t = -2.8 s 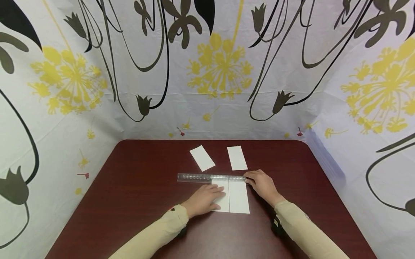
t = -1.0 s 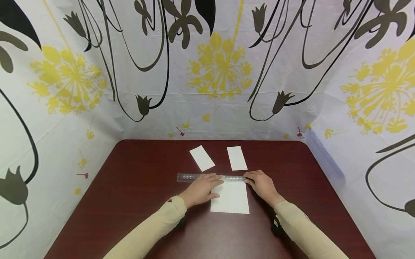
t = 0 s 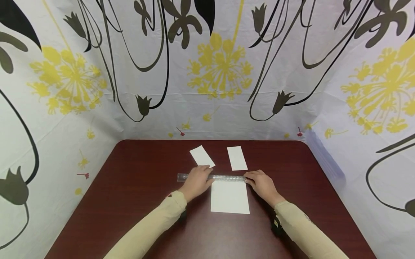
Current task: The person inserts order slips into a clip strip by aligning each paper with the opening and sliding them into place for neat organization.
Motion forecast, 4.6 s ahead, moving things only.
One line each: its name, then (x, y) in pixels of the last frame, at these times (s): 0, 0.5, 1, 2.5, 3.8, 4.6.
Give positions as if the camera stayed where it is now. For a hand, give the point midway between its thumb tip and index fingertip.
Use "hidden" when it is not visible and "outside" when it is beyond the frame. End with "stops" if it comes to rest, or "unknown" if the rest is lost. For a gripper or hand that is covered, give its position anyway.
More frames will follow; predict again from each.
left hand: (217, 174) (210, 169) (207, 166) (201, 158) (198, 159) (196, 158)

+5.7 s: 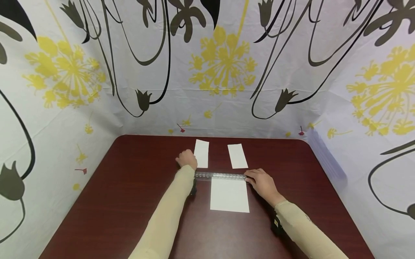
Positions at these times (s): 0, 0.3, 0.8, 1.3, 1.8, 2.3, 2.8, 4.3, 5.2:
white paper slip: (201, 154) (201, 153) (203, 146) (200, 147) (186, 149) (175, 147) (170, 150) (163, 184) (165, 188)
left hand: (196, 156) (196, 155) (196, 150) (196, 150) (182, 152) (171, 150) (165, 154) (157, 187) (160, 190)

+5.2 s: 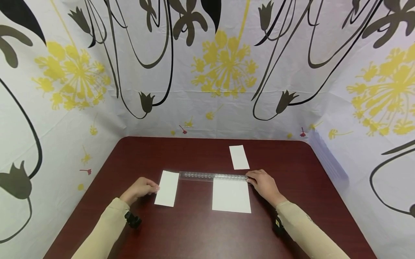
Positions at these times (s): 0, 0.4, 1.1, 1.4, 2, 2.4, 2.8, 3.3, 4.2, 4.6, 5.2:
white paper slip: (167, 189) (169, 188) (174, 188) (175, 188) (175, 188) stops
left hand: (162, 190) (164, 190) (168, 191) (169, 191) (170, 191) (171, 192) (172, 192) (173, 192) (173, 192) (172, 190) (186, 191)

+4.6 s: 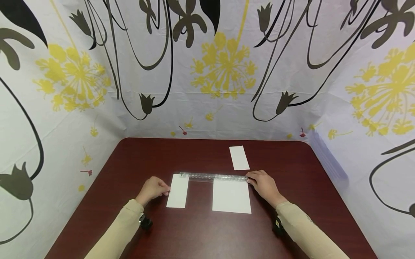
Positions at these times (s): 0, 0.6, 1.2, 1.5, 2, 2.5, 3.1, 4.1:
white paper slip: (178, 191) (178, 191) (178, 191) (179, 191) (181, 191) (183, 191) (186, 191) (190, 192)
left hand: (172, 190) (186, 192) (187, 198) (188, 198) unknown

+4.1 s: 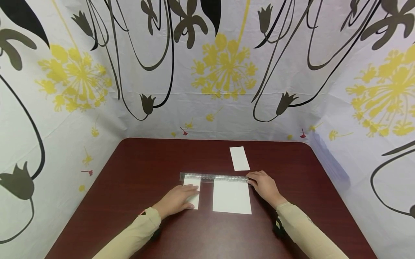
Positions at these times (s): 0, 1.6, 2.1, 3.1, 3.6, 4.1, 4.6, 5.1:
white paper slip: (191, 192) hidden (201, 193) (203, 193) stops

